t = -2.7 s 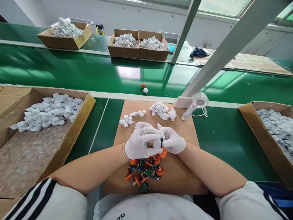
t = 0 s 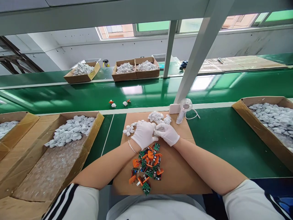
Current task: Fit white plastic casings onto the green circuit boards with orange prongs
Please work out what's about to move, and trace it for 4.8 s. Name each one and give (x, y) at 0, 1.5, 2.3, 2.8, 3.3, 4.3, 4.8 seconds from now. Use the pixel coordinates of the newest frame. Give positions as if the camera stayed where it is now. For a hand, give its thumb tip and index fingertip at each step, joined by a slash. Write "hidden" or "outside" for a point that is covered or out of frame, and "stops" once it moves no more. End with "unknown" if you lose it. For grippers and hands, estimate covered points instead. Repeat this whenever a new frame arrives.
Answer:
left hand: (157, 136)/(152, 129) (163, 145)/(159, 140) (153, 150)/(161, 148) (155, 141)/(157, 132) (154, 138)/(153, 129) (155, 140)/(151, 133) (155, 141)/(153, 134)
right hand: (153, 132)/(154, 131) (157, 125)/(157, 124) (159, 129)/(156, 126) (158, 129)/(157, 124) (157, 133)/(156, 127) (158, 135)/(154, 133) (157, 137)/(157, 128)

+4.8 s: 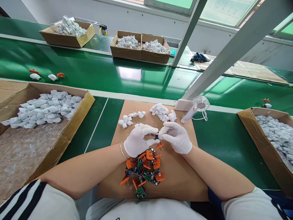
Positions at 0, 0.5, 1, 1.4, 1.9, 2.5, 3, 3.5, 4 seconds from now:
green circuit board with orange prongs: (157, 138) (158, 148) (157, 143) (157, 141) (157, 143) (157, 145) stops
white plastic casing: (161, 134) (162, 145) (161, 144) (160, 143) (159, 141) hidden hidden hidden hidden
left hand: (159, 140)/(157, 132) (161, 150)/(161, 143) (159, 143)/(164, 137) (162, 143)/(164, 134) (161, 142)/(162, 136) (162, 149)/(162, 138) (162, 149)/(163, 139) (161, 146)/(163, 137) (164, 148)/(162, 138)
right hand: (163, 137)/(164, 126) (163, 148)/(157, 139) (160, 141)/(159, 133) (160, 140)/(159, 134) (161, 143)/(159, 136) (159, 147)/(153, 141) (161, 147)/(155, 141) (162, 143)/(156, 140) (161, 147)/(155, 142)

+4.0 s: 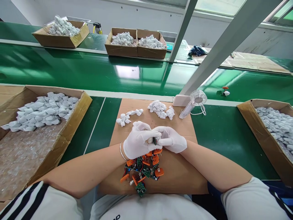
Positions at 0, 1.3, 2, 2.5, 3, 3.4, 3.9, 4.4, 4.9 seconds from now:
green circuit board with orange prongs: (155, 143) (160, 139) (161, 141) (162, 141) (161, 142) (158, 142) stops
left hand: (161, 144)/(159, 135) (158, 141)/(159, 140) (157, 141)/(158, 144) (159, 144)/(162, 144) (159, 143)/(162, 136) (161, 147)/(164, 136) (160, 149)/(165, 137) (163, 150)/(161, 137) (163, 147)/(159, 135)
right hand: (158, 144)/(152, 139) (153, 150)/(156, 146) (153, 154)/(148, 142) (152, 154)/(150, 145) (164, 139)/(157, 137) (160, 145)/(164, 138) (162, 143)/(161, 137) (160, 145)/(157, 138) (161, 145)/(153, 136)

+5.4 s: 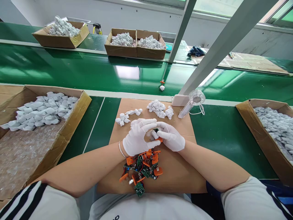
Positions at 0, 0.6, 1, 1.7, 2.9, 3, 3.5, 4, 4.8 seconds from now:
green circuit board with orange prongs: (157, 134) (155, 138) (159, 141) (157, 140) (153, 139) (153, 138) (156, 142) (156, 145) (159, 144)
white plastic casing: (155, 135) (154, 140) (155, 142) (153, 145) (153, 137) (153, 137) (153, 142) (152, 145) (154, 142)
left hand: (157, 140)/(157, 126) (156, 140)/(158, 135) (157, 142)/(153, 142) (157, 138)/(157, 137) (157, 137)/(159, 131) (158, 137)/(159, 128) (162, 151)/(163, 138) (162, 150)/(163, 139) (159, 147)/(160, 140)
right hand: (156, 133)/(153, 130) (154, 142)/(153, 139) (152, 152)/(151, 147) (151, 146)/(151, 142) (154, 139)/(152, 137) (154, 139)/(153, 137) (160, 145)/(153, 139) (158, 145)/(160, 138) (159, 140)/(159, 138)

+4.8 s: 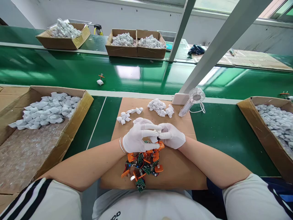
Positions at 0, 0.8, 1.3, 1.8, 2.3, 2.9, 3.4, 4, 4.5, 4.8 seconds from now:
green circuit board with orange prongs: (159, 141) (159, 140) (159, 140) (154, 143) (160, 143) (159, 143) (158, 134) (156, 138) (153, 139) (153, 143)
left hand: (159, 144)/(160, 137) (158, 147)/(154, 141) (156, 138)/(155, 140) (159, 139)/(157, 137) (158, 142)/(157, 137) (158, 142)/(159, 135) (157, 135)/(157, 130) (159, 138)/(159, 129) (161, 144)/(155, 134) (158, 149)/(158, 141)
right hand: (159, 137)/(159, 136) (156, 147)/(153, 143) (152, 148)/(152, 142) (154, 140)/(152, 140) (161, 137)/(153, 134) (161, 143)/(154, 135) (159, 139)/(156, 126) (159, 135)/(155, 134) (158, 143)/(153, 138) (158, 148)/(154, 144)

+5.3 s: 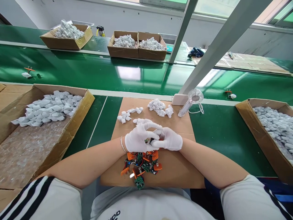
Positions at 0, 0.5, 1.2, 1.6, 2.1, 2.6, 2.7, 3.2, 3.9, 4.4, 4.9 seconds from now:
green circuit board with orange prongs: (152, 141) (154, 141) (150, 121) (135, 64) (110, 66) stops
white plastic casing: hidden hidden (148, 121) (131, 62) (104, 67) stops
left hand: (159, 145)/(156, 141) (160, 144)/(158, 141) (151, 125)/(150, 118) (135, 80)/(134, 78) (133, 90)/(128, 80) (141, 126)/(143, 122) (141, 124)/(144, 119) (150, 127)/(153, 123) (155, 130)/(155, 127) (146, 124)/(152, 120) (148, 168)/(157, 161)
right hand: (153, 145)/(155, 144) (153, 144)/(156, 144) (163, 120)/(158, 113) (160, 114)/(158, 109) (159, 114)/(158, 114) unknown

